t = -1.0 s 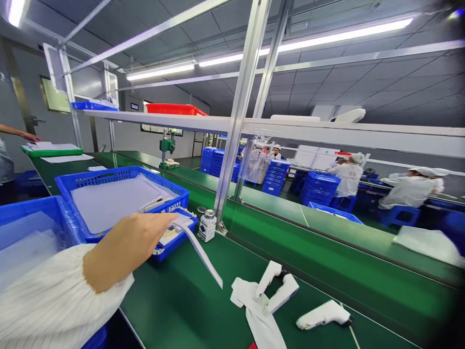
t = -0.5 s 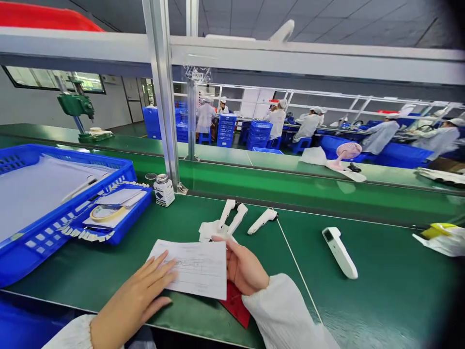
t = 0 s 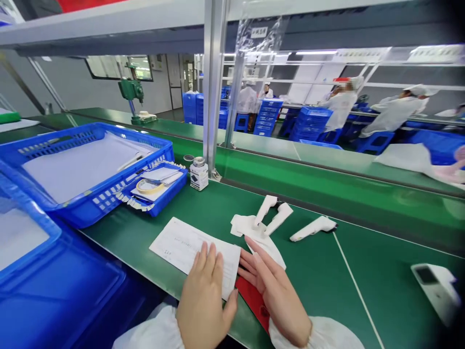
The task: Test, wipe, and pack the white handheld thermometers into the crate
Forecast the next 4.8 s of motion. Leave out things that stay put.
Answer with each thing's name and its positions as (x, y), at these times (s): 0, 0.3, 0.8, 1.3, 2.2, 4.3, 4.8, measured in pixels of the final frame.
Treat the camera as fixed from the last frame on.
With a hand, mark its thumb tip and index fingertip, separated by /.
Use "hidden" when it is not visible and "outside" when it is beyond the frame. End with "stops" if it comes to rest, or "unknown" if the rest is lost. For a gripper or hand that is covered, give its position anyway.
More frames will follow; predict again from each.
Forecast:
stack of white paper forms: (196, 256) (194, 253) (233, 275) (232, 280) (255, 293) hidden (252, 300)
red rectangular pad: (252, 296) (259, 298) (299, 282) (308, 283) stops
left hand: (229, 284)/(221, 254) (208, 284)/(219, 276) (230, 268)/(231, 283) unknown
right hand: (255, 248)/(244, 235) (243, 296)/(245, 259) (291, 308)/(292, 271) outside/(282, 317) outside/(315, 313) outside/(308, 319) outside/(310, 318)

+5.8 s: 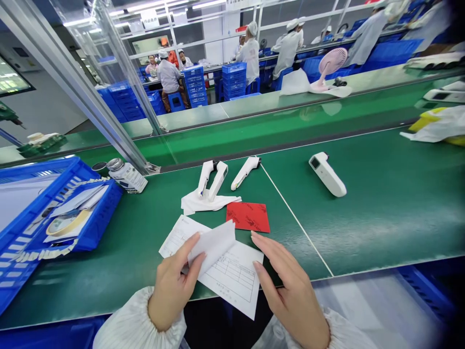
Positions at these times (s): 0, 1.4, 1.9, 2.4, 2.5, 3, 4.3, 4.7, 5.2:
stack of white paper forms: (211, 264) (212, 262) (211, 262) (210, 263) (210, 261) (209, 260) (206, 253) (196, 248) (190, 249)
left hand: (200, 251)/(198, 233) (206, 254)/(199, 266) (190, 238)/(190, 252) (205, 286)/(208, 255) (219, 302)/(219, 260) (204, 272)/(212, 250) (175, 234)/(172, 235) (155, 232)/(147, 235) (149, 246)/(152, 240)
right hand: (258, 263)/(253, 240) (266, 261)/(259, 235) (255, 266)/(249, 245) (242, 268)/(235, 254) (233, 263)/(227, 250) (252, 273)/(241, 255) (262, 262)/(254, 242) (247, 274)/(240, 245) (234, 255)/(226, 230)

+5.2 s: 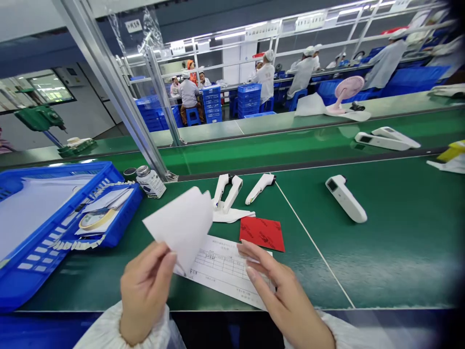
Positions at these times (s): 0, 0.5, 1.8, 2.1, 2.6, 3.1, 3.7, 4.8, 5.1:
stack of white paper forms: (207, 257) (228, 261) (222, 266) (221, 268) (222, 268) (220, 266) stops
left hand: (172, 249)/(174, 243) (205, 249)/(195, 229) (228, 258)/(217, 270) (224, 257)/(212, 236) (227, 257)/(229, 262) (229, 257)/(222, 267) (235, 265)/(226, 278) (229, 262)/(225, 280) (229, 263)/(225, 280)
right hand: (249, 269)/(241, 243) (269, 263)/(257, 238) (249, 254)/(240, 257) (249, 253)/(241, 261) (246, 258)/(242, 265) (247, 257)/(243, 267) (247, 249)/(249, 271) (240, 252)/(247, 270) (242, 254)/(248, 271)

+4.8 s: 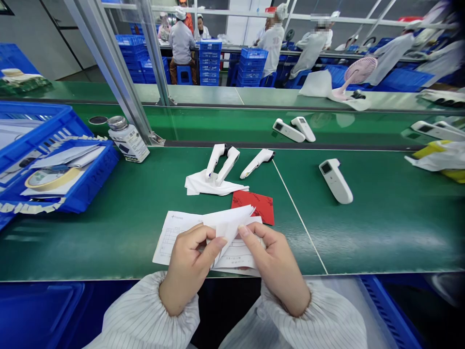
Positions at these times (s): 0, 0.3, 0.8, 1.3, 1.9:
left hand: (223, 234)/(216, 251) (223, 235)/(216, 251) (223, 235)/(214, 252) (225, 241)/(217, 254) (227, 243)/(223, 255)
right hand: (237, 225)/(240, 242) (238, 227)/(241, 243) (240, 226)/(240, 243) (261, 226)/(260, 216) (247, 234)/(250, 219)

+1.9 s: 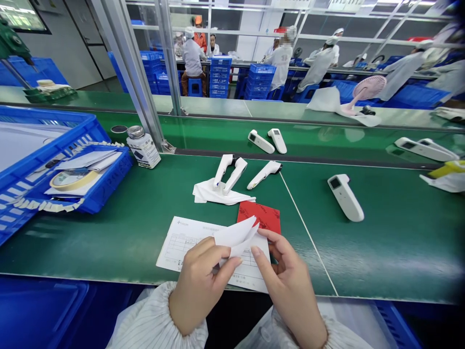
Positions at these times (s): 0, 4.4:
stack of white paper forms: (217, 250) (85, 170)
pair of white thermometers: (267, 142) (202, 136)
right hand: (253, 246)/(257, 231) (188, 128)/(198, 139)

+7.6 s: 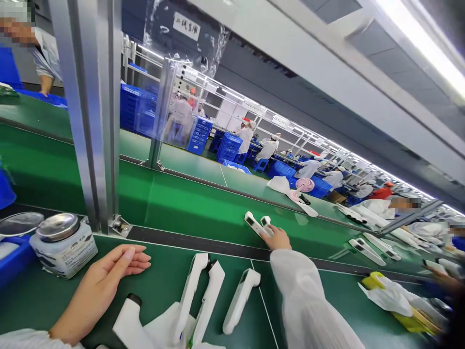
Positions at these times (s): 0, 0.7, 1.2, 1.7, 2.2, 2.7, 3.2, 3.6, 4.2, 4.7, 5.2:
white handheld thermometer: (255, 226) (225, 216) (147, 264) (140, 287) (120, 311) (97, 340) (138, 321) (170, 309) (173, 323) (175, 314) (168, 311)
white handheld thermometer: (267, 226) (231, 216) (169, 256) (212, 256) (209, 271) (173, 306) (278, 279) (243, 273) (217, 324) (210, 329) (208, 315)
right hand: (256, 224)/(258, 221) (246, 241)/(243, 247) outside outside/(239, 334) outside/(224, 323) outside outside outside outside outside outside

